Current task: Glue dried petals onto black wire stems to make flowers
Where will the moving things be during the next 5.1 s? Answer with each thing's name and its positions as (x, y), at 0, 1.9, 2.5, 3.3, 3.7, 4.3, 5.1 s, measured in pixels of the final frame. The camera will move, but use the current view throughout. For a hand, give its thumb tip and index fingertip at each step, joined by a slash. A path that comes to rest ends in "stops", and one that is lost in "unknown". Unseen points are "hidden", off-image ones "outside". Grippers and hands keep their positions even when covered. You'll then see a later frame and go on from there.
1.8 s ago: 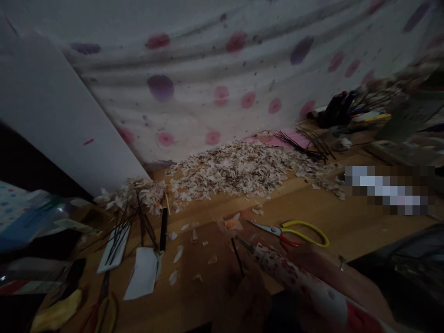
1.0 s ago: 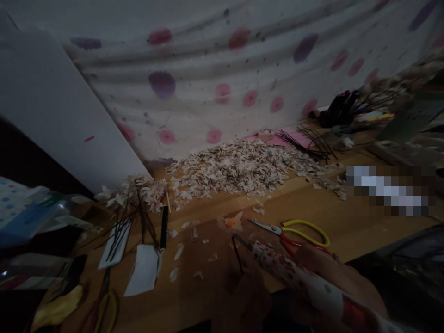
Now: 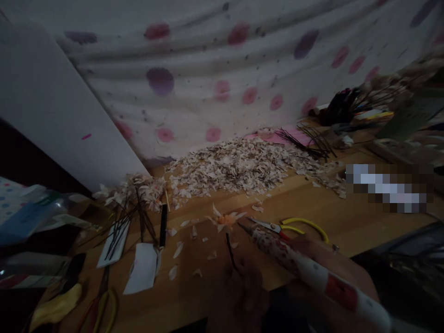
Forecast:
white and red hot glue gun: (305, 268) (336, 206) stops
dried-petal flower on black wire stem: (225, 222) (109, 270) (103, 271) (119, 263) (139, 243) (167, 236) (189, 221)
single dried petal: hidden hidden hidden (188, 229) (176, 234) (215, 254) (246, 234)
left hand: (233, 267)/(239, 274) (123, 305)/(128, 306) (111, 305)/(114, 306) (125, 298)/(135, 297) (147, 280)/(155, 282) (219, 256)/(215, 261) (203, 239)/(207, 257)
right hand: (283, 268)/(277, 256) (175, 229)/(174, 230) (184, 219)/(188, 215) (174, 233)/(177, 230) (171, 239)/(179, 230) (216, 248)/(218, 236) (241, 235)/(242, 235)

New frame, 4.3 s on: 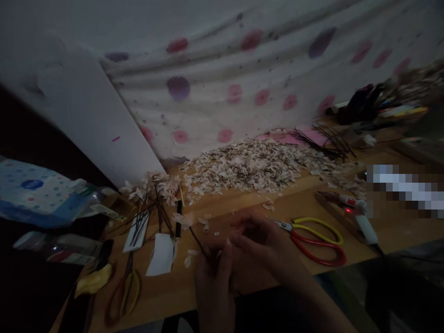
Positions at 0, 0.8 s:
dried-petal flower on black wire stem: (187, 223) (205, 212)
single dried petal: (228, 240) (257, 226)
left hand: (232, 241)/(228, 249) (218, 227)/(220, 245)
right hand: (229, 235)/(230, 226) (252, 226)/(253, 226)

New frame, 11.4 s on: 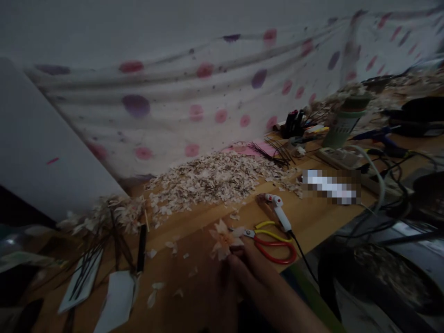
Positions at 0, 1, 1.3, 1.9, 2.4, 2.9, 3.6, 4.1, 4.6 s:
dried-petal flower on black wire stem: (224, 240) (215, 222) (214, 221) (215, 224) (214, 226) (213, 228) (211, 229) (210, 228) (216, 221)
left hand: (229, 254)/(230, 246) (209, 236)/(208, 230) (209, 232)/(210, 232) (207, 233)/(211, 232) (207, 237)/(213, 234) (205, 236)/(208, 235) (208, 239)/(208, 239) (209, 237)/(208, 235) unknown
right hand: (230, 259)/(223, 260) (219, 237)/(212, 245) (222, 239)/(214, 248) (223, 233)/(220, 246) (219, 231)/(219, 248) (217, 232)/(214, 249) (216, 230)/(215, 250) (214, 230)/(216, 249) (219, 227)/(220, 243)

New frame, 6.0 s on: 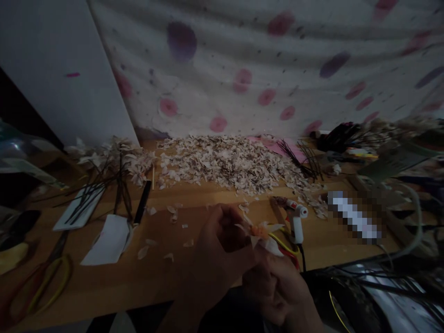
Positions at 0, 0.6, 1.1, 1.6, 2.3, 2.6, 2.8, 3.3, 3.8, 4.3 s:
dried-petal flower on black wire stem: (258, 233) (251, 230) (243, 230) (239, 233) (235, 257) (235, 263) (230, 239) (224, 230) (226, 229) (229, 235)
left hand: (264, 244)/(240, 223) (251, 242)/(233, 219) (226, 241)/(235, 236) (225, 241)/(236, 244) unknown
right hand: (257, 252)/(265, 277) (252, 238)/(246, 255) (248, 236)/(242, 260) (240, 241)/(236, 265) (237, 269)/(236, 294) (234, 273)/(232, 302) (234, 248)/(230, 276) (231, 235)/(229, 270) (230, 236)/(228, 266) (230, 244)/(232, 277)

